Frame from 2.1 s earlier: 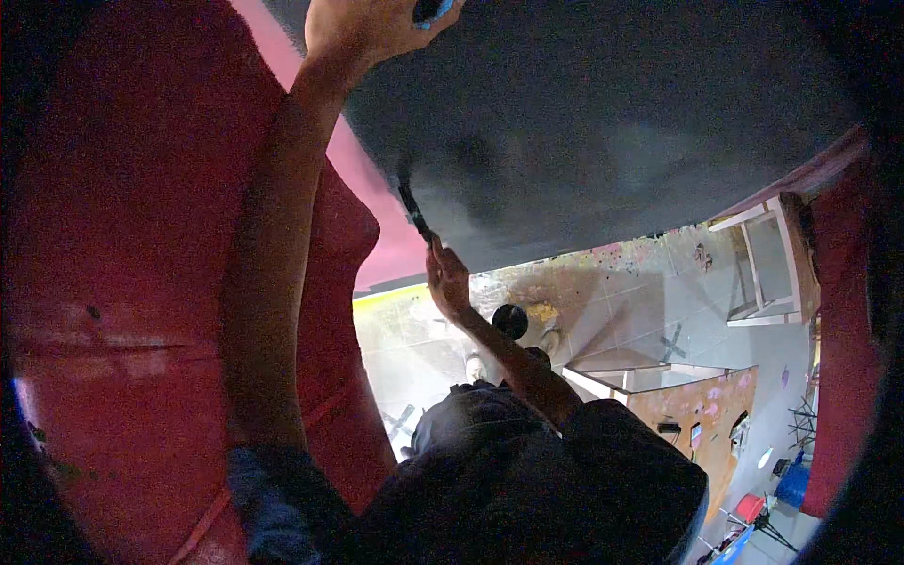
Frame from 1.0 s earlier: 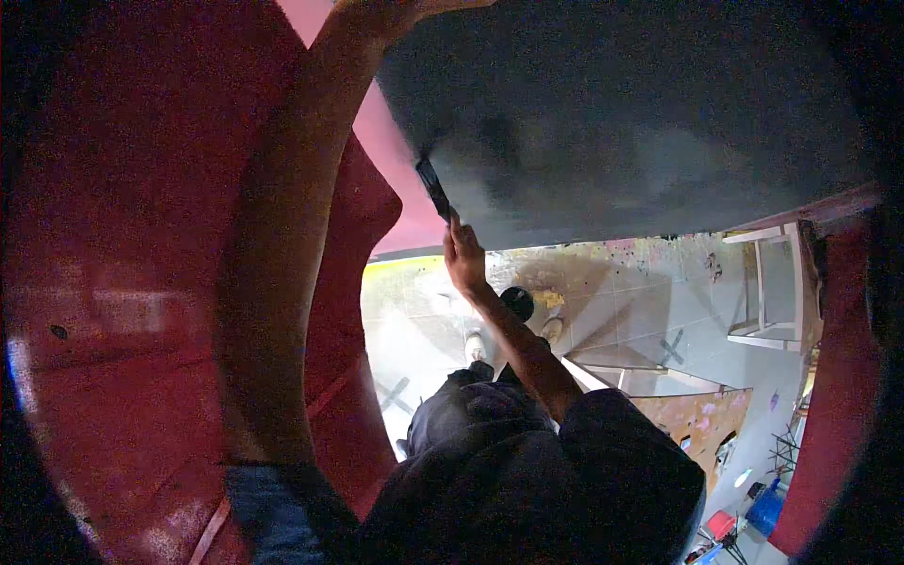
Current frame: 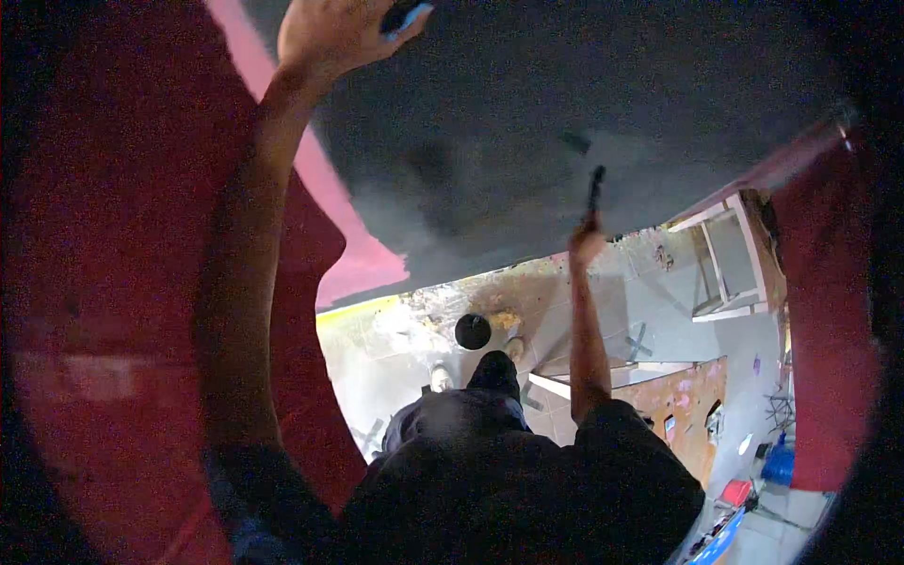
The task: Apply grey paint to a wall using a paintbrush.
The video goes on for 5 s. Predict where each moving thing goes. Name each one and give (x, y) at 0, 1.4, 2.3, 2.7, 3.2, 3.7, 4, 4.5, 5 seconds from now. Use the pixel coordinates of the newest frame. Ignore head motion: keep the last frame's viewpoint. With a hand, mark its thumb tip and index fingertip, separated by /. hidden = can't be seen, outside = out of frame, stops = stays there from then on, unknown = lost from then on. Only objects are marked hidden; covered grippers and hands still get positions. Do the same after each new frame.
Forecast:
paintbrush: (595, 195) (452, 189) (621, 147) (554, 188) (561, 335) (547, 373) (582, 380) (586, 384) (571, 382)
left hand: (433, 4)/outside outside outside (432, 224)/(415, 204) (411, 311)/(407, 296) (444, 389)/(447, 380) (476, 414)/(479, 411) (463, 419)/(468, 409) (460, 415)/(464, 407)
right hand: (586, 216)/(590, 209) (489, 223)/(483, 206) (620, 169)/(615, 173) (560, 222)/(557, 215) (565, 360)/(563, 355) (554, 392)/(553, 385) (581, 398)/(582, 388) (585, 403)/(585, 394) (576, 402)/(574, 392)

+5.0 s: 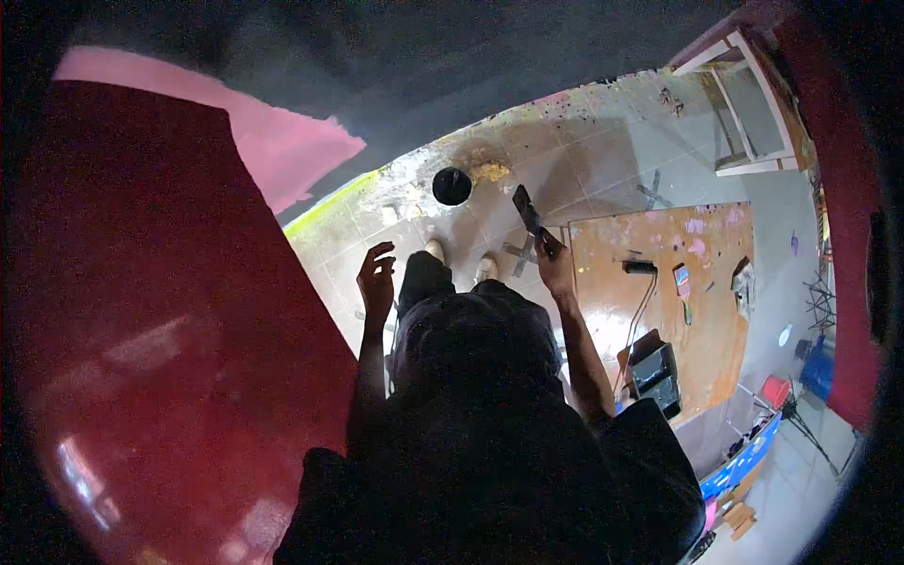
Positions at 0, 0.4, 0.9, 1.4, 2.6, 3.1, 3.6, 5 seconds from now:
paintbrush: (530, 216) (486, 217) hidden hidden (464, 192) (467, 191) (468, 194) (499, 44)
small blue object: hidden hidden hidden (363, 183) (407, 175) (410, 175) (414, 171) outside
left hand: (391, 258)/(394, 249) (424, 226)/(424, 218) (396, 162)/(397, 153) (365, 178)/(361, 170) (409, 172)/(409, 166) (412, 172)/(412, 166) (416, 167)/(415, 161) outside
right hand: (538, 240)/(537, 228) (490, 232)/(494, 227) (456, 192)/(463, 194) (453, 193)/(457, 193) (470, 192)/(471, 190) (474, 194)/(475, 193) (474, 197)/(475, 194) (519, 68)/(519, 65)

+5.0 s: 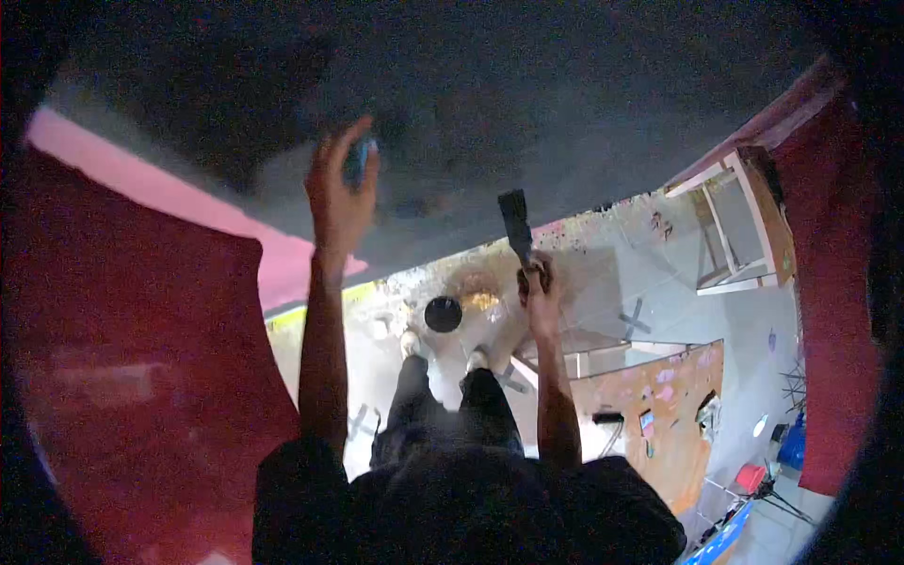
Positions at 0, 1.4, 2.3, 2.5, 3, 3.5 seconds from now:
paintbrush: (518, 233) (282, 192) (356, 157) (279, 194) (414, 133) (342, 142)
small blue object: (362, 157) hidden (247, 89) (237, 93) (230, 99) (206, 96)
left hand: (375, 148)/(368, 121) outside (257, 70)/(265, 33) (248, 67)/(248, 33) (248, 60)/(234, 27) (208, 65)/(204, 27)
right hand: (533, 265)/(532, 257) (307, 224)/(309, 206) (361, 192)/(361, 184) (296, 229)/(292, 211) (429, 164)/(432, 165) (352, 179)/(356, 179)

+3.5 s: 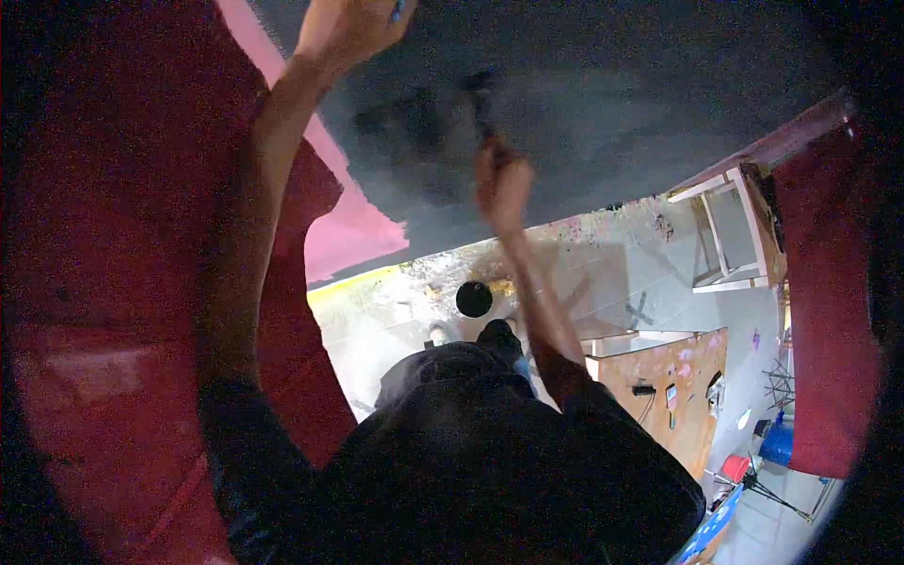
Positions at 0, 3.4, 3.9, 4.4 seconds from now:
paintbrush: (483, 110) (371, 188) (377, 202) (382, 213)
right hand: (492, 148)/(487, 150) (379, 226)/(384, 205) (386, 238)/(388, 218) (389, 246)/(391, 226)

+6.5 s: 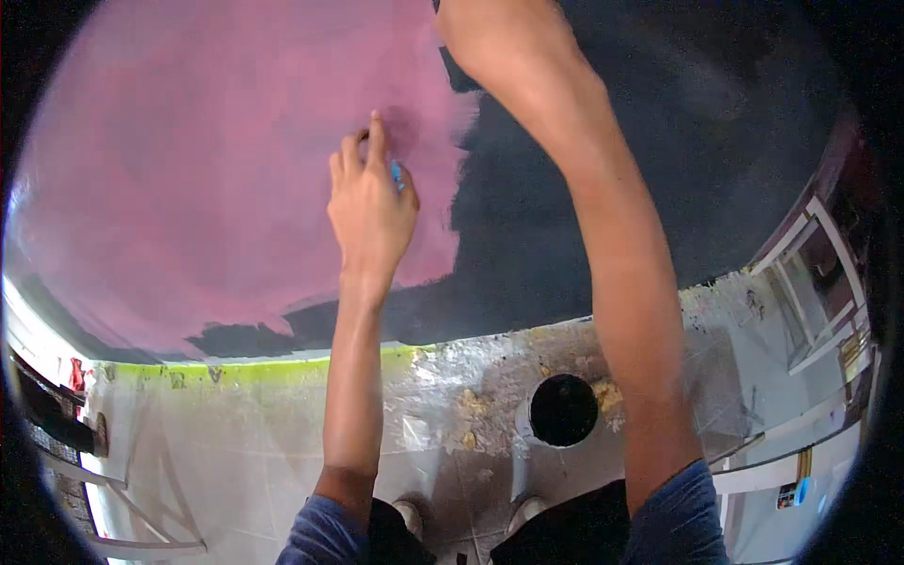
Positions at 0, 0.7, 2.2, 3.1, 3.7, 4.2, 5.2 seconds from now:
paintbrush: (439, 11) (455, 62) (457, 209) (457, 288) (467, 354) (470, 288) (483, 214)
left hand: (395, 172)/(382, 118) (395, 207)/(396, 150) (389, 203)/(402, 151) (383, 199)/(395, 143) (391, 198)/(396, 145) (379, 206)/(396, 155) (377, 205)/(394, 156)
right hand: outside (484, 63)/(495, 71) (468, 253)/(481, 239) (460, 330)/(471, 314) (477, 368)/(481, 361) (482, 294)/(493, 306) (505, 266)/(502, 229)

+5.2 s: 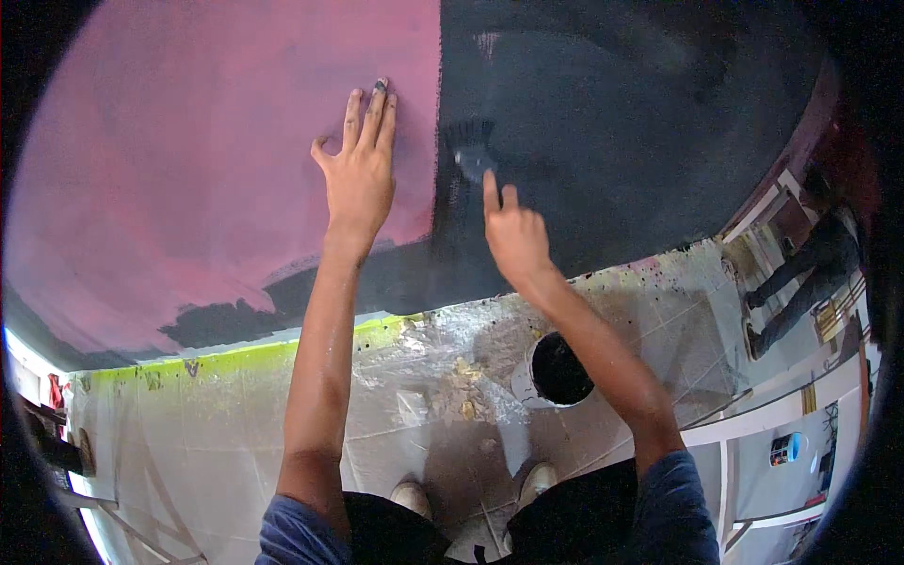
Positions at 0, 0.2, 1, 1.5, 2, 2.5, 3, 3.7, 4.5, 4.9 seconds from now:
paintbrush: (475, 161) (464, 227) (468, 207) (471, 195) (481, 138) (470, 147) (460, 156) (443, 281) (463, 189) (446, 327)
left hand: (367, 150)/(389, 98) (364, 154)/(386, 102) (373, 152)/(393, 98) (368, 156)/(389, 98) (372, 169)/(382, 110) (389, 163)/(401, 103) (373, 166)/(385, 106) (372, 163)/(385, 103) (381, 162)/(396, 103) unknown
right hand: (499, 213)/(495, 175) (489, 252)/(487, 232) outside (496, 224)/(492, 203) (508, 148)/(512, 150) unknown

